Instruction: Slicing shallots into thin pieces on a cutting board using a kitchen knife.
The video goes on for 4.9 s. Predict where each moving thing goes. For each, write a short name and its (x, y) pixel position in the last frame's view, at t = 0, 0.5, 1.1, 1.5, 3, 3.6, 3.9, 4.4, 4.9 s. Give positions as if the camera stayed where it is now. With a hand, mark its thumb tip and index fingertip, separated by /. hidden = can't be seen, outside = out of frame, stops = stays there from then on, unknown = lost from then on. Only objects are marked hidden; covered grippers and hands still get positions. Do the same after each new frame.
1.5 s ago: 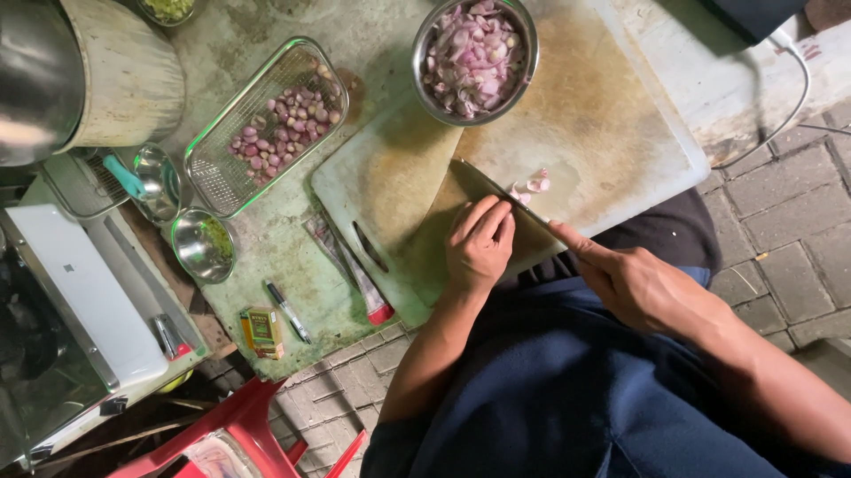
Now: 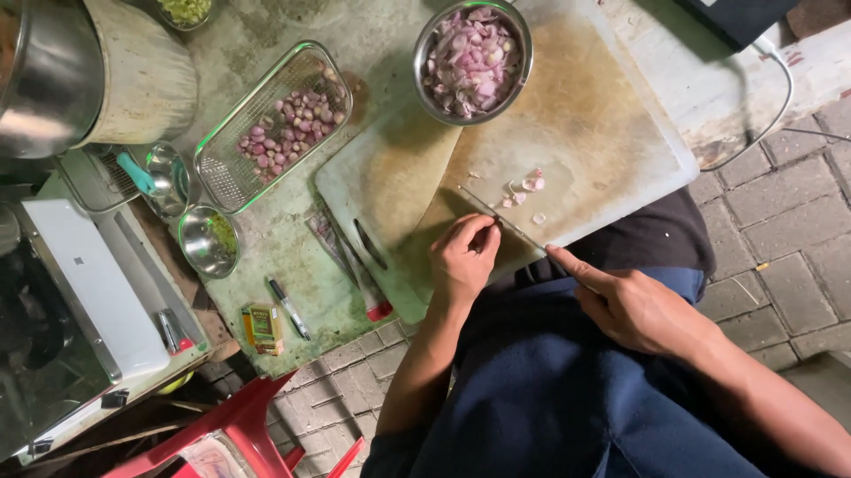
kitchen knife: (516, 230) (513, 227) (528, 239) (498, 222) (504, 225) (550, 230) (562, 244) (632, 226) (564, 240)
left hand: (493, 221)/(491, 220) (489, 222)/(493, 220) (490, 222)/(494, 222) (491, 225)/(498, 225) (491, 224)/(498, 225) (469, 225)/(472, 209) (558, 261)/(563, 223) (479, 215)/(462, 183) (498, 208)/(508, 187)
right hand: (585, 294)/(551, 245) (584, 292)/(549, 242) (606, 305)/(570, 257) (571, 278)/(534, 238) (583, 283)/(544, 243) (622, 293)/(587, 257) (622, 297)/(589, 272) (685, 293)/(668, 250) (609, 293)/(588, 260)

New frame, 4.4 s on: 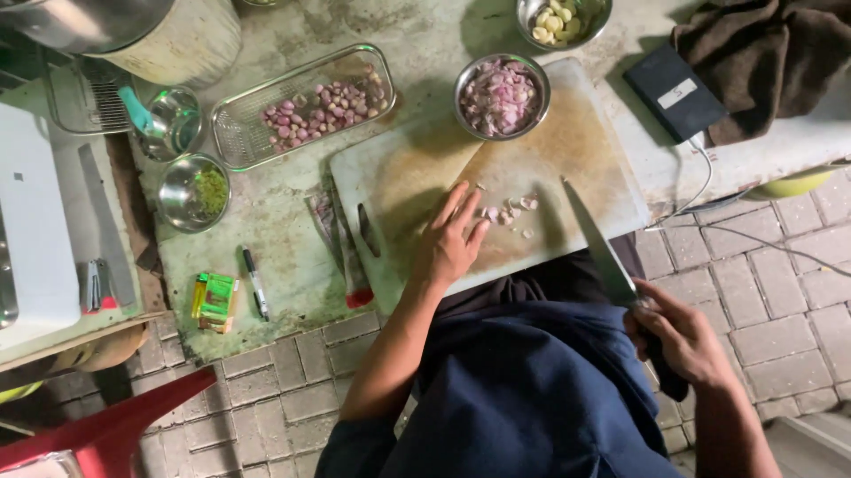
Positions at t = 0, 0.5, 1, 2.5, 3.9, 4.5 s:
kitchen knife: (604, 255) (549, 259) (538, 257) (534, 254) (553, 248) (531, 257)
left hand: (485, 221)/(477, 191) (494, 226)/(506, 209) (515, 243)/(509, 209) (517, 227)/(511, 204) (498, 203)/(506, 194) (507, 228)/(512, 216)
right hand: (642, 311)/(628, 279) (582, 307)/(565, 280) (571, 300)/(551, 274) (571, 300)/(551, 273) (589, 293)/(569, 266) (572, 299)/(549, 272)

